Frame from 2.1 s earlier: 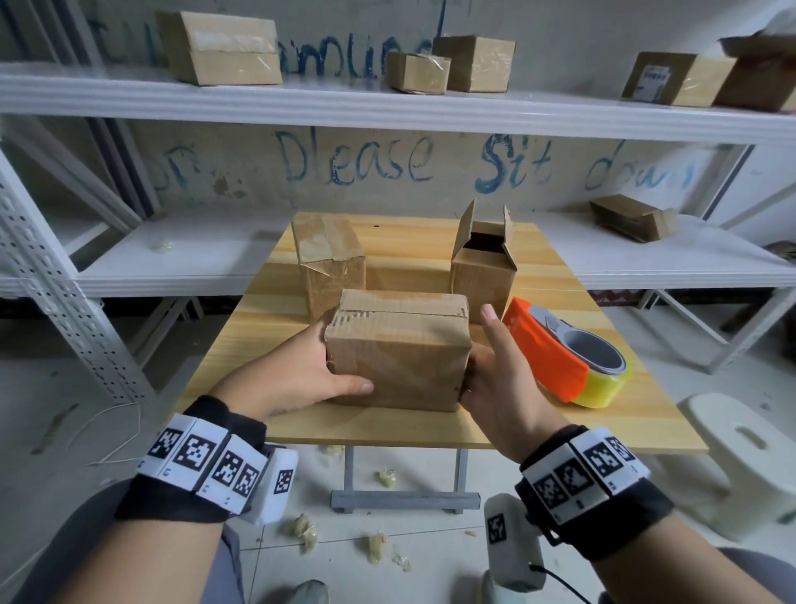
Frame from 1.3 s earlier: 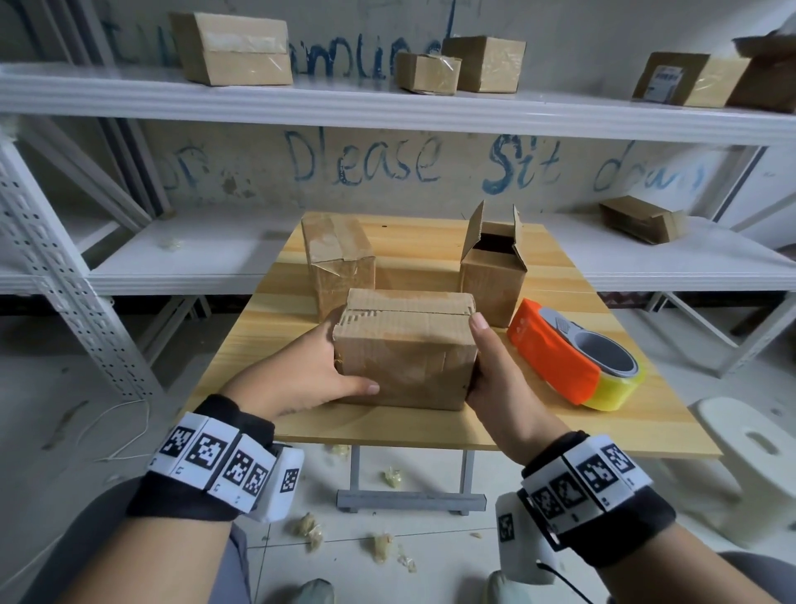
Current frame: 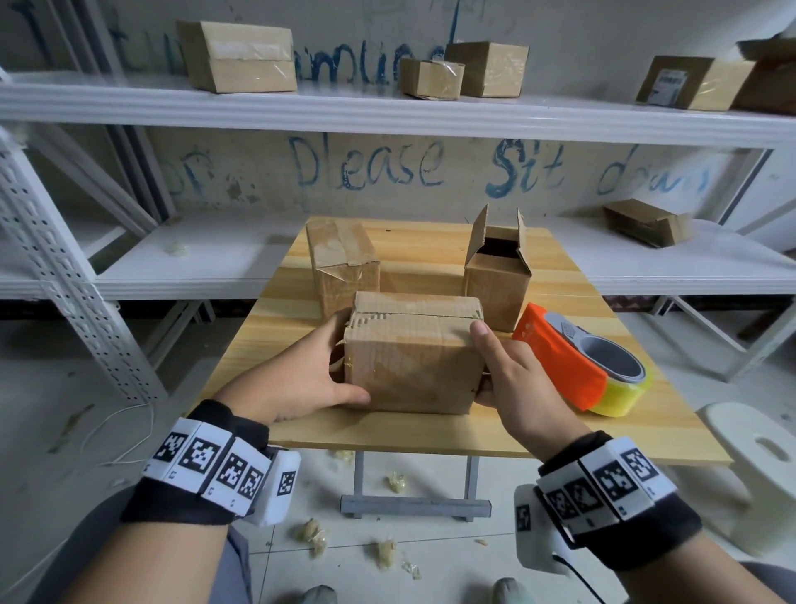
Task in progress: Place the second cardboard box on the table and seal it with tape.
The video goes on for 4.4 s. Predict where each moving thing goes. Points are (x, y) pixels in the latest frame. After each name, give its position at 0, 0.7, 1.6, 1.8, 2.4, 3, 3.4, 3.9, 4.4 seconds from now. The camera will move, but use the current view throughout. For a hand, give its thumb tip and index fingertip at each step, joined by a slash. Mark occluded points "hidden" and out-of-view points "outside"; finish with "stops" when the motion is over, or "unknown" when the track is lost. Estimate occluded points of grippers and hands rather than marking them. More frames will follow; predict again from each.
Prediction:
closed brown cardboard box: (414, 352) (419, 351) (417, 356) (429, 357) (442, 344) (439, 344) (439, 343) (440, 338) (440, 335)
left hand: (372, 401)/(372, 308) (380, 407)/(366, 320) (398, 415)/(388, 361) (411, 432)/(398, 381) (370, 351)/(393, 364) (369, 353)/(392, 366) (377, 361)/(372, 350) (364, 337)/(388, 334) (361, 349)/(379, 362)
right hand: (474, 318)/(469, 371) (486, 308)/(482, 370) (464, 314)/(436, 311) (432, 348)/(459, 289) (454, 334)/(482, 289) (449, 331)/(478, 287) (446, 332)/(476, 287) (451, 331)/(481, 285) (456, 329)/(476, 285)

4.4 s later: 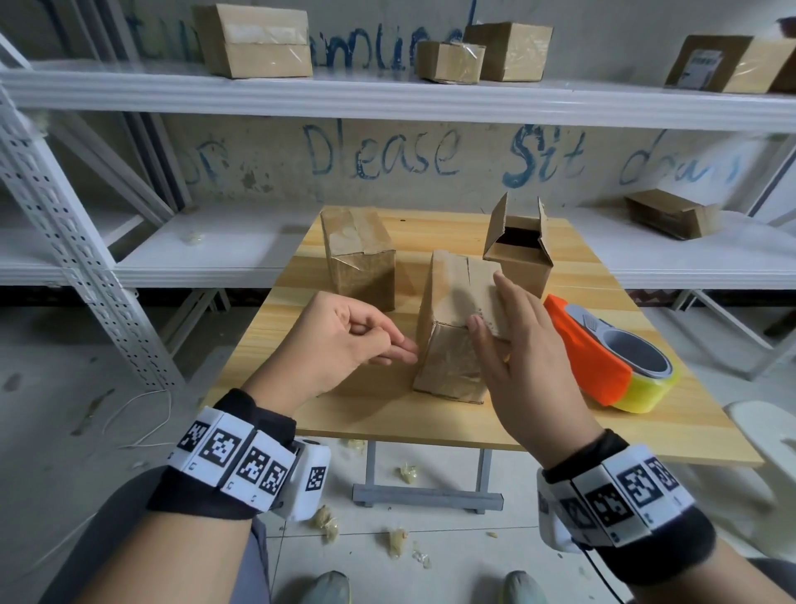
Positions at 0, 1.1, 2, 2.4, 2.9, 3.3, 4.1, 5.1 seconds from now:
orange tape dispenser with tape roll: (608, 355) (608, 355) (599, 326) (605, 283) (573, 289) (569, 287) (541, 318) (537, 314)
left hand: (378, 339)/(396, 352) (412, 338)/(420, 289) (436, 350)/(434, 292) (432, 350)/(461, 297) (438, 354)/(449, 281) (437, 346)/(439, 278) (429, 268)/(451, 285) (423, 301)/(360, 270)
right hand: (475, 320)/(497, 275) (550, 301)/(545, 278) (613, 317)/(629, 351) (666, 274)/(688, 316) (629, 278)/(636, 319) (629, 273)/(635, 322) (596, 301)/(576, 326) (583, 285)/(589, 330)

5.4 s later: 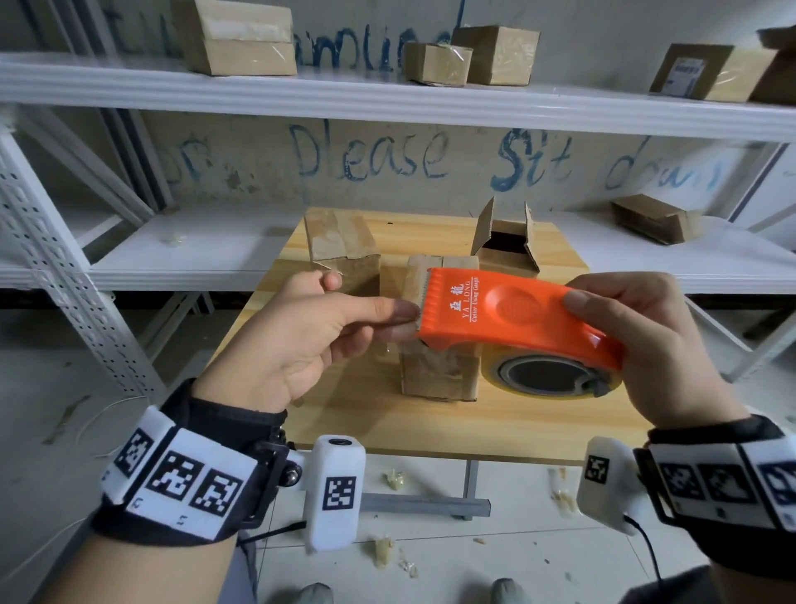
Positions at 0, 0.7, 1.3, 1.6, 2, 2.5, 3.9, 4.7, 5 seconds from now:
orange tape dispenser with tape roll: (525, 328) (532, 337) (570, 336) (567, 335) (578, 344) (591, 345) (606, 346) (585, 371) (587, 370)
left hand: (401, 310)/(337, 278) (396, 317)/(337, 288) (378, 310)/(312, 281) (382, 293)/(314, 280) (371, 293)/(296, 277) (371, 277)/(298, 268) (361, 286)/(296, 283) (403, 340)/(386, 332) (365, 346)/(390, 272)
right hand: (568, 296)/(586, 344) (569, 303)/(587, 351) (606, 302)/(618, 344) (598, 301)/(612, 345) (608, 308)/(600, 343) (618, 304)/(602, 340) (633, 311)/(606, 316) (595, 326)/(617, 366) (596, 328)/(621, 368)

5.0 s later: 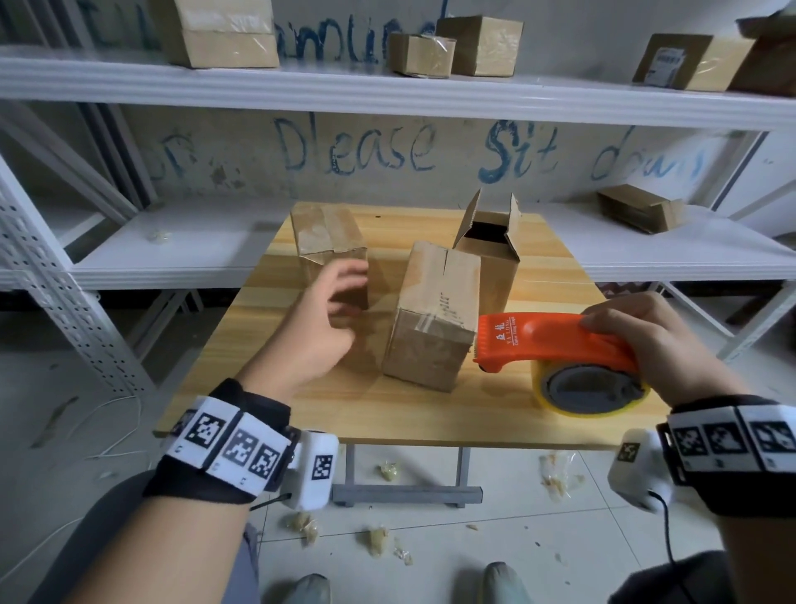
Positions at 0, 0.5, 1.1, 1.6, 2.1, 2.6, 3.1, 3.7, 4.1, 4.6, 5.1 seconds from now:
closed brown cardboard box: (433, 316) (423, 317) (414, 314) stops
orange tape dispenser with tape roll: (568, 356) (548, 356) (569, 354) (535, 348) (522, 335) (519, 350) (516, 356) (515, 366) (510, 355) (503, 347) (494, 326)
left hand: (353, 338)/(376, 265) (408, 360)/(425, 295) (407, 357)/(415, 298) (407, 356)/(416, 295) (410, 353)/(416, 293) (408, 352)/(415, 292) (406, 352)/(413, 294) (404, 350)/(414, 293) (403, 349)/(414, 293) (401, 351)/(411, 290) (400, 353)/(404, 286)
right hand: (576, 314)/(601, 353) (554, 317)/(584, 357) (570, 333)/(583, 365) (507, 313)/(548, 342) (490, 299)/(534, 320) (490, 307)/(524, 327) (490, 307)/(531, 326) (490, 315)/(525, 344) (484, 312)/(538, 328) (485, 299)/(529, 302) (474, 286)/(519, 291)

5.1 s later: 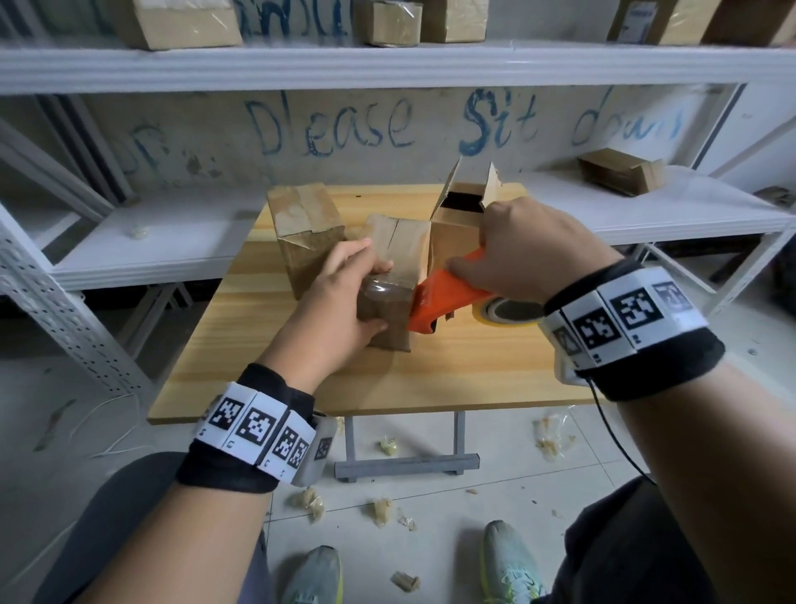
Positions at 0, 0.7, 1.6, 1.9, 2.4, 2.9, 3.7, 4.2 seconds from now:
orange tape dispenser with tape roll: (469, 289) (487, 315) (506, 276) (498, 295) (490, 303) (516, 306) stops
left hand: (385, 325)/(384, 259) (384, 320)/(386, 257) (392, 320)/(389, 263) (401, 327)/(396, 260) (382, 253)/(415, 249) (408, 302)/(396, 261) (380, 302)/(386, 250) (372, 299)/(388, 251)
right hand: (451, 253)/(493, 255) (460, 278)/(504, 297) (506, 249)/(553, 277) (499, 281)/(531, 301) (499, 264)/(516, 272) (431, 298)/(425, 278) (423, 304)/(418, 280) (420, 301)/(424, 281)

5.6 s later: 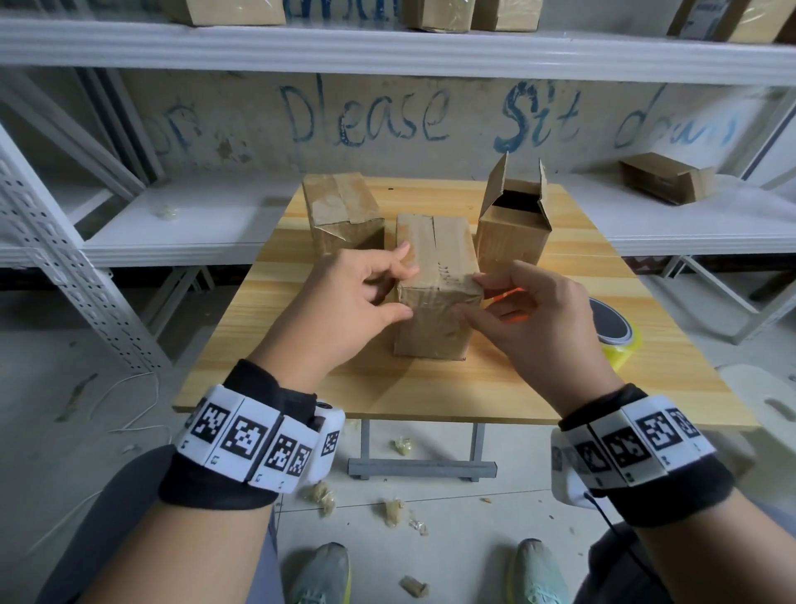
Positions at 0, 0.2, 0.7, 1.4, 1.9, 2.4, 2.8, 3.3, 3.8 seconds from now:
left hand: (412, 315)/(419, 280) (415, 313)/(420, 281) (416, 306)/(423, 270) (409, 299)/(414, 271) (417, 302)/(425, 275) (416, 292)/(423, 262) (429, 306)/(418, 260) (373, 281)/(422, 240) (427, 312)/(441, 238)
right hand: (459, 312)/(479, 293) (457, 304)/(474, 290) (486, 292)/(478, 295) (479, 321)/(498, 304) (450, 315)/(479, 270) (450, 323)/(465, 232) (471, 286)/(484, 230) (445, 319)/(470, 259) (445, 317)/(475, 264)

